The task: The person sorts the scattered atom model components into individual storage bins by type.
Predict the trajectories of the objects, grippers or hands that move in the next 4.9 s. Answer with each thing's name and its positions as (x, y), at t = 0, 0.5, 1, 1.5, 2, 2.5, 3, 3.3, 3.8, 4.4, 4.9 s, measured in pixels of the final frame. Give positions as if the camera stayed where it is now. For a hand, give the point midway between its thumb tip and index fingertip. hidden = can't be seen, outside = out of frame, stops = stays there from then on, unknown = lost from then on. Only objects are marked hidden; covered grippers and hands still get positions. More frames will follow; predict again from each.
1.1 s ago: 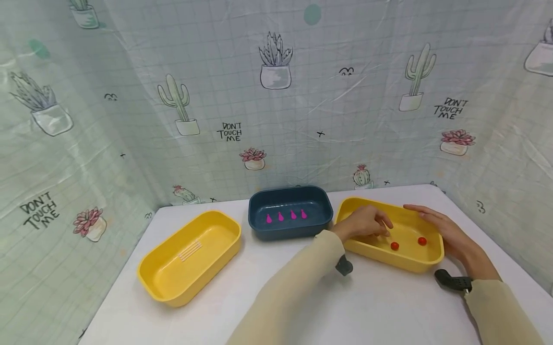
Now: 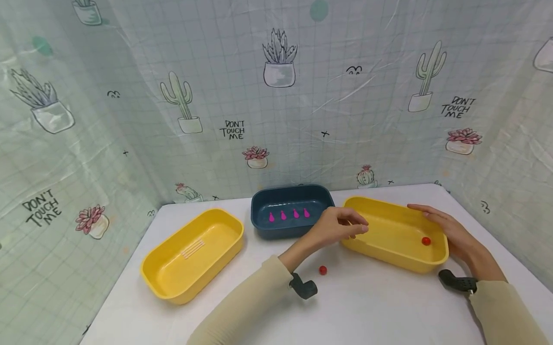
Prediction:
small red atom ball: (323, 270) (323, 270) (323, 270) (323, 270) (322, 272) (323, 272) (323, 271) (323, 268) (323, 262) (327, 250) (345, 229)
left hand: (366, 228) (340, 246) (319, 251) (323, 263) (323, 271) (323, 274) (324, 273) (323, 271) (323, 264) (328, 251) (346, 230)

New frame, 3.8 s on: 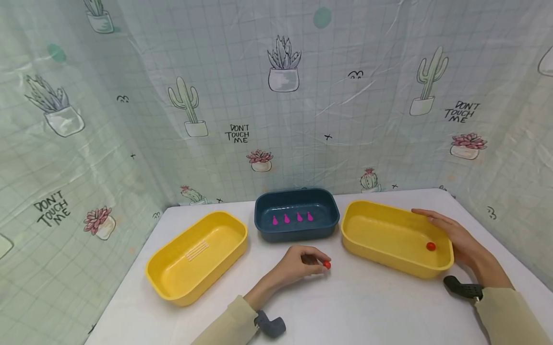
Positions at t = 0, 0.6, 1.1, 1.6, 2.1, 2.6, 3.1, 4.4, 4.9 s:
small red atom ball: (327, 265) (332, 252) (349, 231) (364, 224) (379, 221) (392, 230) (395, 235) (387, 224) (387, 224)
left hand: (326, 267) (332, 253) (350, 232) (364, 225) (378, 224) (391, 231) (393, 237) (386, 225) (347, 236)

